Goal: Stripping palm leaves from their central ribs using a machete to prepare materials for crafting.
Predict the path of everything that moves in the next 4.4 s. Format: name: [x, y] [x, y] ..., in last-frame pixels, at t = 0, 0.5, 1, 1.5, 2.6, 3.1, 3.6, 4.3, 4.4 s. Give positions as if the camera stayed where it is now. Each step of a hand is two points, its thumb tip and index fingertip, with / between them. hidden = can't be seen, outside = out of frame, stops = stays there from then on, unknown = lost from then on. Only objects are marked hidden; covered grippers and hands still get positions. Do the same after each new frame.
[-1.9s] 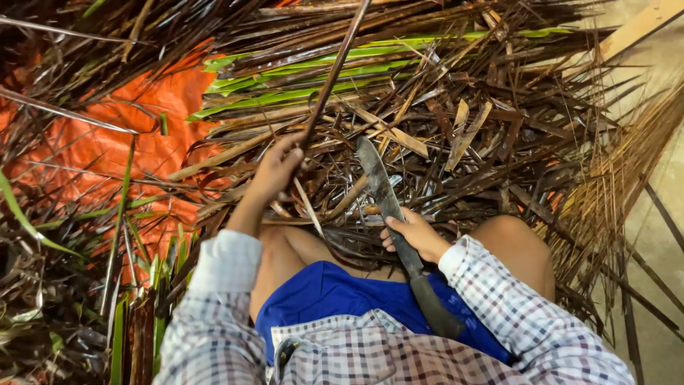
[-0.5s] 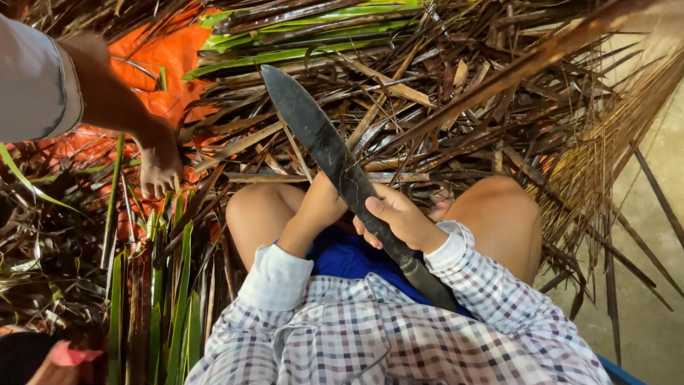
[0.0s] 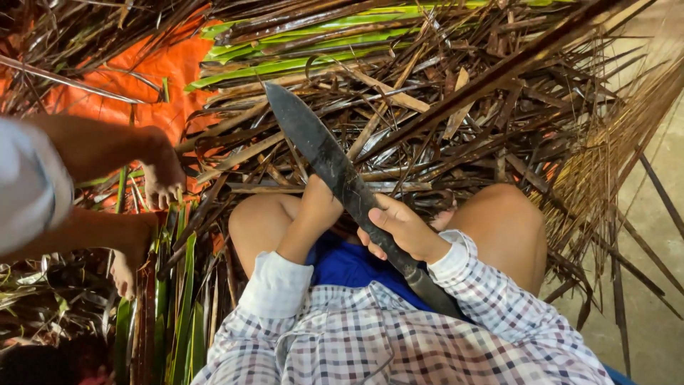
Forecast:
dark-bladed machete: [356, 197] [366, 188] [368, 186] [415, 166] [441, 144] [371, 174] stops
brown palm leaflet with thin rib: [481, 86] [459, 73] [459, 79] [453, 110] [374, 23] [411, 74] [491, 89] [484, 72] [481, 75]
left hand: [340, 179]/[357, 180] [344, 176]/[360, 181] [355, 184]/[353, 202] [302, 215]/[316, 204] [339, 143]/[339, 130] [356, 165]/[363, 142] [356, 171]/[367, 148] [354, 174]/[366, 161] [353, 176]/[363, 164]
right hand: [371, 209]/[350, 200] [380, 204]/[367, 172] [377, 199]/[374, 156] [418, 167]/[426, 133] [441, 154]/[462, 107] [384, 194]/[387, 141] [387, 193]/[383, 144] stops

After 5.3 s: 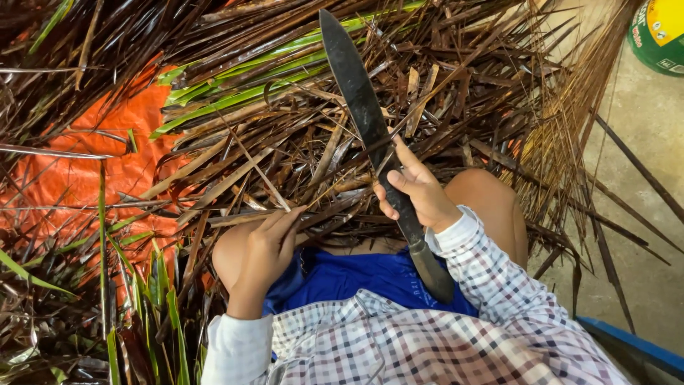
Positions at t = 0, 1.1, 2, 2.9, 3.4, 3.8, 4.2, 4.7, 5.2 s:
dark-bladed machete: [383, 155] [429, 141] [320, 209] [362, 167] [351, 183] [349, 182] [369, 169] [381, 161] [388, 157]
brown palm leaflet with thin rib: [411, 121] [360, 170] [389, 152] [397, 140] [413, 143] [407, 150] [405, 160] [379, 184] [380, 183]
left hand: [296, 224]/[306, 210] [157, 264]/[155, 255] [315, 215]/[324, 219] [294, 239]/[308, 238] [338, 192]/[346, 187] [324, 199]/[330, 190] [304, 210]/[308, 203] [274, 222]/[280, 215] [244, 240]/[252, 230]
right hand: [389, 174]/[389, 130] [428, 148]/[447, 105] [340, 227]/[324, 183] [376, 197]/[373, 145] [366, 208]/[359, 157] [365, 210]/[357, 159] [379, 197]/[378, 145] [391, 189]/[393, 137] [396, 182]/[398, 132]

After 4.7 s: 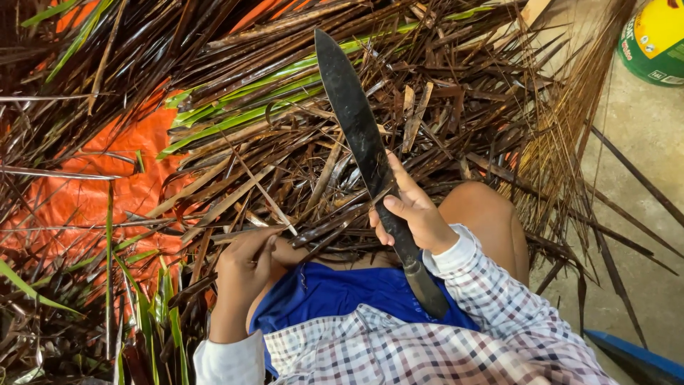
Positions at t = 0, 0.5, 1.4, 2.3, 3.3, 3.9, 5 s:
dark-bladed machete: [377, 174] [384, 170] [388, 170] [350, 192] [353, 191] [348, 207] [327, 222]
brown palm leaflet with thin rib: [376, 197] [377, 196] [375, 194] [385, 160] [385, 164] [378, 172] [367, 174]
left hand: [275, 235]/[280, 228] [246, 254]/[254, 244] [165, 246]/[175, 243] [306, 208]/[314, 201] [325, 208]/[330, 200] [299, 221]/[307, 214] [300, 212]/[316, 205]
right hand: [387, 201]/[388, 152] [392, 194]/[393, 147] [393, 190]/[400, 144] [363, 219]/[357, 168] [366, 215]/[360, 169] [353, 217]/[347, 181] [342, 240]/[330, 194]

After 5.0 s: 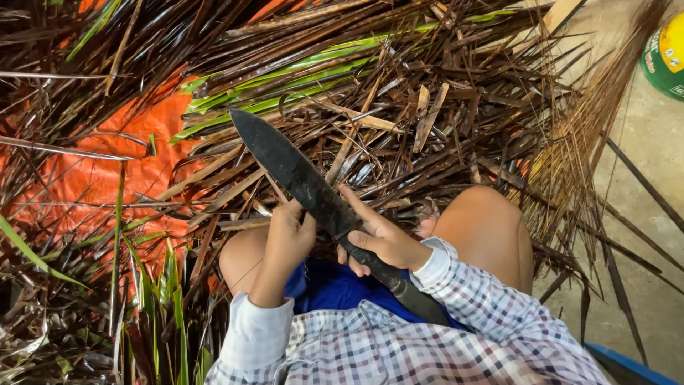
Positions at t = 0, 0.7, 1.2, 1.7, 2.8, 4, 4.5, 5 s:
dark-bladed machete: [337, 217] [375, 185] [388, 209] [361, 216] stops
brown palm leaflet with thin rib: [379, 171] [373, 194] [371, 191] [368, 188] [578, 171] hidden hidden hidden
left hand: [310, 205]/[326, 200] [310, 220]/[318, 221] [296, 221]/[303, 221] [304, 217]/[310, 214] [426, 281]/[442, 268] [444, 291]/[455, 271] [375, 267]/[356, 241] [403, 246]/[399, 246]
right hand: [350, 236]/[341, 189] [382, 201]/[382, 157] [380, 187]/[400, 159] [369, 197]/[371, 196] [566, 230]/[578, 222] [485, 251]/[479, 233] [422, 236]/[423, 220] [417, 238]/[418, 237]

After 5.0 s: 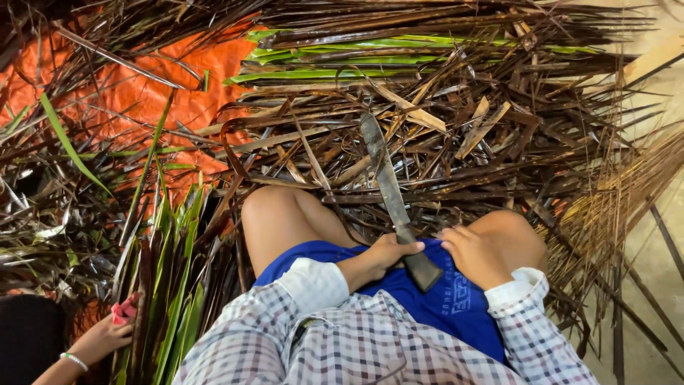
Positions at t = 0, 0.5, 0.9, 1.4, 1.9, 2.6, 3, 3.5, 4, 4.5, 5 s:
dark-bladed machete: [395, 203] [374, 199] [377, 198] [376, 196] [386, 169] [405, 192] [406, 187] [411, 195] [415, 202] [415, 199] [447, 180]
green palm leaflet: [329, 74] [329, 74] [329, 74] [329, 74] [329, 74] [329, 74] [329, 74] [325, 87] [329, 87] [306, 83] [298, 72]
tan dried leaf strip: [244, 123] [244, 123] [244, 123] [244, 123] [244, 123] [244, 123] [244, 123] [244, 123] [244, 123] [218, 108] [138, 134]
left hand: [426, 246]/[419, 246] [387, 243]/[389, 241] [392, 242]/[392, 237] [393, 241]/[395, 235] [421, 251]/[422, 231] [321, 95]/[320, 89] [295, 88]/[300, 72] [291, 108]/[294, 98] [288, 103]/[293, 95] [274, 98]/[268, 86] [243, 81]/[230, 96]
right hand: [441, 242]/[442, 242] [552, 246]/[553, 242] [481, 217]/[481, 209] [455, 242]/[459, 249] [429, 178]/[423, 163] [405, 199]/[405, 194] [404, 192]/[401, 184] [409, 194]/[403, 188] [410, 193]/[405, 190] [412, 193]/[406, 187] [443, 188]/[440, 171]

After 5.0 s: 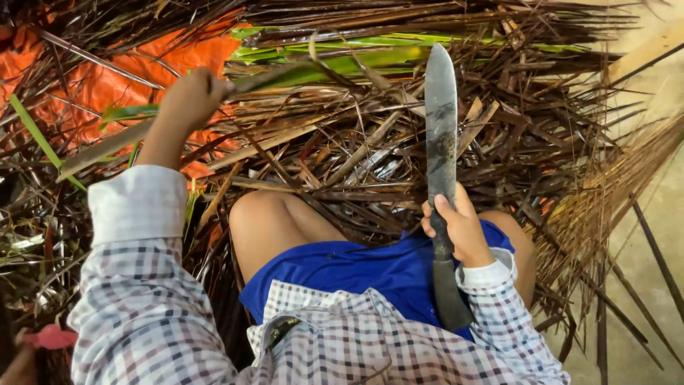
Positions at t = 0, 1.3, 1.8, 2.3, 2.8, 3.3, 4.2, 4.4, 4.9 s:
dark-bladed machete: [441, 187] [406, 201] [375, 213] [387, 202] [376, 215] [380, 210] [377, 213] [390, 207] [441, 181]
green palm leaflet: [289, 75] [332, 73] [447, 95] [496, 116] [480, 106] [529, 129] [447, 112] [469, 123] [467, 148]
tan dried leaf strip: [120, 141] [277, 153] stops
left hand: [231, 83]/[217, 98] [300, 113]/[306, 122] [355, 175]/[353, 171] [371, 214]/[372, 176] [366, 203]/[374, 185] [370, 209]/[380, 207] [366, 208]/[372, 219] [358, 217]/[362, 232] [280, 222]/[285, 233]
right hand: [438, 194]/[434, 176] [412, 220]/[400, 199] [381, 218]/[368, 190] [392, 217]/[400, 175] [379, 229]/[386, 186] [388, 223]/[388, 183] [384, 226]/[383, 186] [395, 215]/[397, 180] [442, 184]/[455, 156]

